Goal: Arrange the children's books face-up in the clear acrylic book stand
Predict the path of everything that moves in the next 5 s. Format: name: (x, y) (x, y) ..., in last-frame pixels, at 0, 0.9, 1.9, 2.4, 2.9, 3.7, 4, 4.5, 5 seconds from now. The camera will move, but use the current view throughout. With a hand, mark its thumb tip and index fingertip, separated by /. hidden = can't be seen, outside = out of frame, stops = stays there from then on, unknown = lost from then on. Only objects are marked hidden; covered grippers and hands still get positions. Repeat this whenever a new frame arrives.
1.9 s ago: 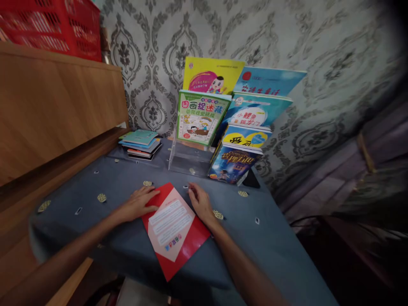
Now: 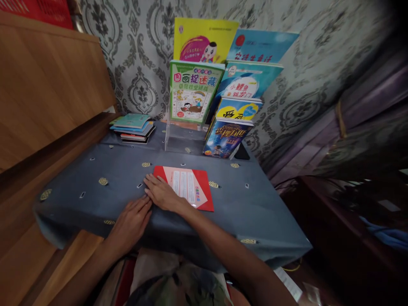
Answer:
red children's picture book: (182, 187) (184, 187) (186, 187) (192, 183) stops
left hand: (149, 211)/(155, 202) (154, 210)/(156, 202) (171, 173)/(173, 167) (169, 173)/(172, 165) (171, 172)/(172, 165) (196, 177)/(200, 170) (201, 182)/(207, 177) (205, 207)/(215, 203) (204, 220)/(215, 217)
right hand: (144, 190)/(142, 181) (198, 181)/(194, 171) (202, 218)/(200, 208) (169, 174)/(167, 163) (187, 172)/(186, 163) (202, 160)/(195, 158) stops

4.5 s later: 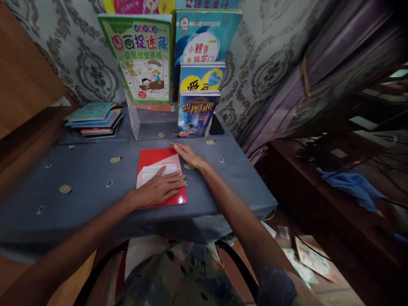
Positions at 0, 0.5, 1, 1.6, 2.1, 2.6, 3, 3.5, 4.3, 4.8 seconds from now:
red children's picture book: (160, 174) (160, 174) (160, 174) (160, 174) (160, 174) (160, 174) (160, 174) (161, 183) (167, 224) (139, 191)
left hand: (178, 191)/(189, 185) (178, 204)/(190, 199) (175, 191)/(188, 186) (151, 208)/(167, 192) (132, 209)/(146, 194) (131, 208)/(146, 193) (132, 207)/(146, 193) (146, 212)/(145, 195) (140, 238)/(145, 208) (116, 191)/(123, 172)
right hand: (172, 145)/(167, 143) (173, 145)/(167, 143) (172, 158)/(167, 152) (172, 175)/(169, 162) (152, 192)/(142, 185) (143, 169)/(136, 164) (153, 147)/(149, 143) (170, 157)/(167, 152) (186, 247)/(165, 218) (172, 198)/(164, 195)

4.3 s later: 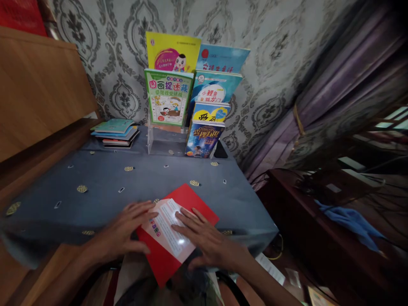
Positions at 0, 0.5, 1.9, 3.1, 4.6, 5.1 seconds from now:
red children's picture book: (175, 229) (160, 192) (166, 184) stops
left hand: (147, 241)/(154, 214) (138, 191)/(143, 177) (152, 169)/(156, 167) (161, 172)/(166, 167) (180, 206)/(193, 205) (164, 180)/(172, 176)
right hand: (188, 260)/(171, 226) (184, 204)/(176, 201) (155, 170)/(149, 162) (183, 160)/(178, 155) (181, 161)/(177, 157) (181, 165)/(176, 159)

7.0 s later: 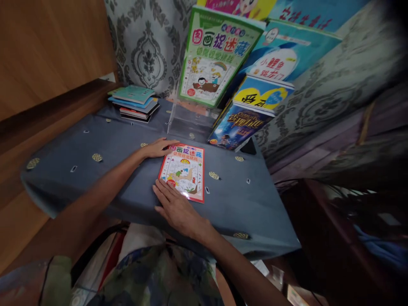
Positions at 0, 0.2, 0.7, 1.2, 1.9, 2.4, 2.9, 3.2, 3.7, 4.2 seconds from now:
red children's picture book: (182, 170) (182, 170) (182, 170) (182, 170) (182, 170) (182, 170) (182, 170) (182, 170) (182, 170) (175, 164)
left hand: (173, 150)/(180, 142) (173, 150)/(180, 142) (175, 153)/(182, 146) (189, 189)/(198, 173) (182, 153)/(185, 142) (182, 153)/(184, 142) (182, 153)/(184, 142) (183, 154)/(186, 146) (183, 188)/(189, 174) (182, 174)/(182, 166)
right hand: (155, 208)/(151, 187) (166, 209)/(166, 184) (190, 211)/(196, 190) (190, 212)/(198, 190) (180, 188)/(176, 174) (192, 151)/(194, 144) (187, 173)/(196, 162) (186, 187)/(196, 173) (185, 187)/(195, 173) (161, 217)/(158, 198)

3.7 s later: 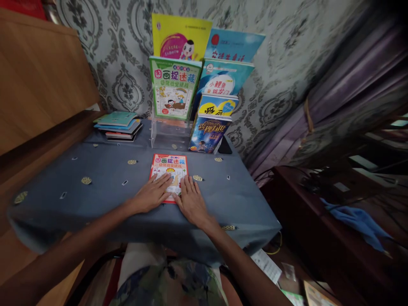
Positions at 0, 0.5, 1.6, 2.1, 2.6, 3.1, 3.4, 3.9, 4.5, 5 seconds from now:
red children's picture book: (169, 177) (161, 174) (162, 171) (162, 171) (162, 171) (160, 175) (165, 179) stops
left hand: (170, 194)/(174, 181) (168, 182)/(167, 174) (185, 174)/(181, 177) (184, 173)/(180, 176) (185, 177)/(181, 178) (184, 177)/(181, 178) (177, 177)/(178, 178) (179, 206)/(180, 198) (177, 203)/(179, 203) (177, 202)/(180, 202)
right hand: (172, 193)/(180, 179) (151, 223)/(148, 206) (203, 159)/(194, 160) (204, 158)/(193, 160) (196, 164)/(192, 170) (186, 173)/(185, 173) (180, 167)/(179, 161) (178, 167)/(177, 160) (188, 187)/(182, 183) (192, 193)/(184, 189)

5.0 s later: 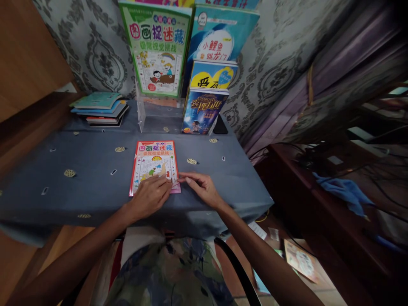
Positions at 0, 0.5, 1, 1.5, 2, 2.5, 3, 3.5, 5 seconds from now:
red children's picture book: (155, 166) (155, 166) (157, 164) (177, 154) (157, 165) (157, 165) (145, 163) stops
left hand: (169, 188)/(173, 188) (157, 173)/(158, 168) (149, 147)/(146, 146) (141, 152)/(153, 152) (138, 165)/(146, 163) (156, 148)/(163, 145) (173, 152)/(176, 150) (174, 152)/(172, 153) (154, 188)/(158, 161)
right hand: (185, 178)/(176, 174) (181, 189)/(175, 190) (181, 192)/(176, 194) (185, 141)/(178, 142) (180, 152)/(174, 150) (178, 157)/(172, 155) (174, 160)/(167, 162) (186, 146)/(181, 146) (164, 147)/(164, 140)

